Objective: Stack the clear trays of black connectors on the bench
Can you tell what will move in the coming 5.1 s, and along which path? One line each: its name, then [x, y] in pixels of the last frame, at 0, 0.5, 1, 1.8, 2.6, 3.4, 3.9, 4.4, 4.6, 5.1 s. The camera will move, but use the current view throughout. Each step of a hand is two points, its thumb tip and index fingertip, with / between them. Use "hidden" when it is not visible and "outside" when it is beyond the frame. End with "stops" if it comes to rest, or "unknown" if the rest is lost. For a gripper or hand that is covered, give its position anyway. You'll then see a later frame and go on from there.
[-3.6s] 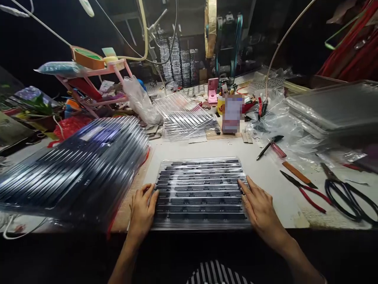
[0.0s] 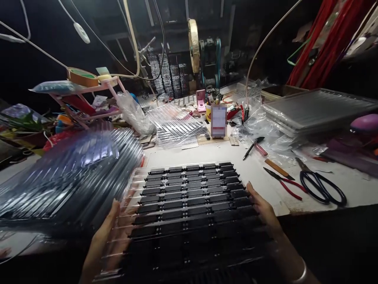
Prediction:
clear tray of black connectors: [189, 209] [197, 211] [196, 216] [192, 206] [194, 204] [193, 200] [190, 196] [191, 196] [194, 196] [194, 198]
left hand: [121, 199]/[137, 187] [136, 203]/[146, 188] [134, 207]/[145, 192] [141, 202]/[148, 190] [136, 200]/[144, 187] [141, 201]/[144, 187] [143, 203]/[146, 187] [141, 198]/[145, 188] stops
right hand: [245, 183]/[233, 187] [241, 183]/[224, 184] unknown

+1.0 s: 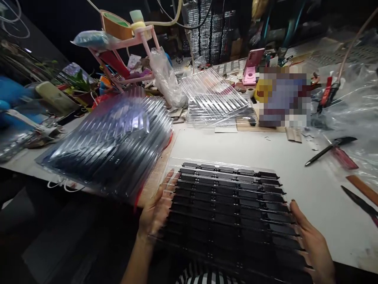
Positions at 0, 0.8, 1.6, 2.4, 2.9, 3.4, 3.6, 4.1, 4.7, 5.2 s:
clear tray of black connectors: [223, 213] [222, 203] [223, 199] [224, 198] [221, 191] [222, 190] [225, 192] [225, 194] [221, 185] [218, 182]
left hand: [161, 184]/[171, 171] [167, 181]/[175, 169] [163, 178]/[172, 165] [169, 182]/[171, 165] [170, 182]/[173, 166] [167, 177]/[172, 166] [169, 178]/[172, 166] [168, 179]/[173, 168] [166, 175]/[171, 163] [165, 173]/[170, 163]

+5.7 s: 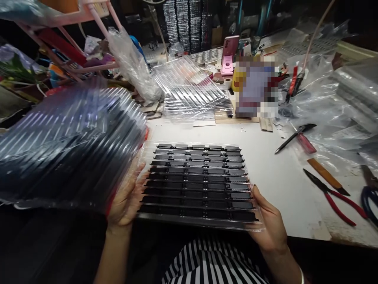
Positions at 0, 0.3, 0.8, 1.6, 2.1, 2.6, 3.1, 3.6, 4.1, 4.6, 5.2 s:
left hand: [136, 177]/[143, 164] [136, 177]/[144, 164] [137, 177]/[145, 164] [139, 178]/[149, 167] [142, 196]/[144, 172] [138, 195]/[142, 172] [137, 189]/[141, 171] [133, 199]/[143, 173] [140, 200]/[143, 174] [140, 198]/[144, 175] [141, 197]/[146, 177]
right hand: [250, 186]/[245, 176] [249, 186]/[246, 176] [252, 187]/[245, 178] [256, 193]/[253, 184] [254, 190]/[254, 185] [252, 186]/[244, 178] [255, 188]/[248, 172] [256, 187]/[250, 175] [254, 187]/[249, 179] [258, 195]/[247, 183] [256, 192]/[250, 183]

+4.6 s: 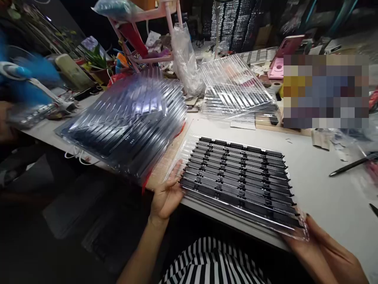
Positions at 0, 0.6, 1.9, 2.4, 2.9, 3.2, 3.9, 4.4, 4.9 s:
clear tray of black connectors: [233, 174] [235, 173] [238, 168] [237, 171] [236, 169] [236, 168] [243, 167] [246, 167] [249, 170]
left hand: [178, 180]/[180, 161] [178, 180]/[183, 163] [182, 173]/[185, 160] [183, 174]/[187, 163] [183, 174]/[187, 161] [183, 174]/[187, 161] [184, 174]/[191, 166] [183, 169]/[189, 169] [189, 172]/[189, 177]
right hand: [305, 213]/[289, 197] [306, 210]/[298, 197] [312, 211]/[301, 194] [308, 214]/[298, 194] [308, 214]/[296, 210] [313, 216]/[299, 211] [324, 216]/[297, 211] [333, 221]/[300, 216] [336, 222]/[303, 218]

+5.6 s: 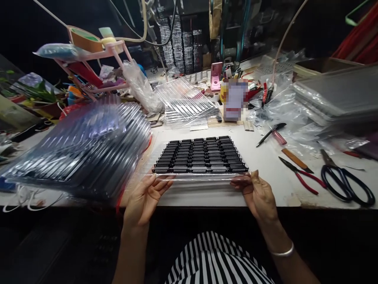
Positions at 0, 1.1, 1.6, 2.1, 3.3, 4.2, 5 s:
clear tray of black connectors: [198, 155] [194, 173] [191, 183] [192, 173] [191, 173] [196, 165] [197, 166]
left hand: [158, 176]/[157, 174] [170, 196]/[159, 182] [165, 167]/[161, 156] [149, 162]/[147, 150] [143, 171]/[146, 163] [144, 158]/[146, 148] [143, 158]/[145, 148]
right hand: [254, 170]/[238, 177] [231, 188]/[226, 194] [208, 226]/[198, 214] [245, 193]/[233, 186] [217, 150]/[217, 141] [240, 160]/[237, 150] [243, 160]/[240, 149]

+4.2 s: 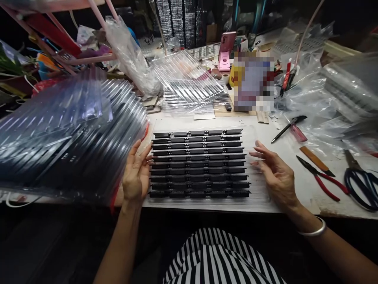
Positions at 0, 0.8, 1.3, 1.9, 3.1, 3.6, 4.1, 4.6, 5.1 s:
clear tray of black connectors: [204, 164] [206, 166] [208, 167] [207, 173] [212, 172] stops
empty clear ribbed tray: [62, 104] [62, 104] [62, 104] [62, 104] [62, 104] [76, 124] [51, 135] [211, 165] [206, 165]
left hand: [140, 155]/[142, 141] [139, 154]/[140, 141] [147, 150]/[152, 144] [147, 175]/[148, 164] [75, 113]/[104, 109] [141, 162]/[138, 148] [177, 176]/[153, 152] [155, 173]/[153, 160] [160, 162]/[158, 152]
right hand: [258, 161]/[256, 149] [262, 162]/[260, 148] [264, 164]/[257, 147] [254, 167]/[247, 155] [273, 184]/[264, 172] unknown

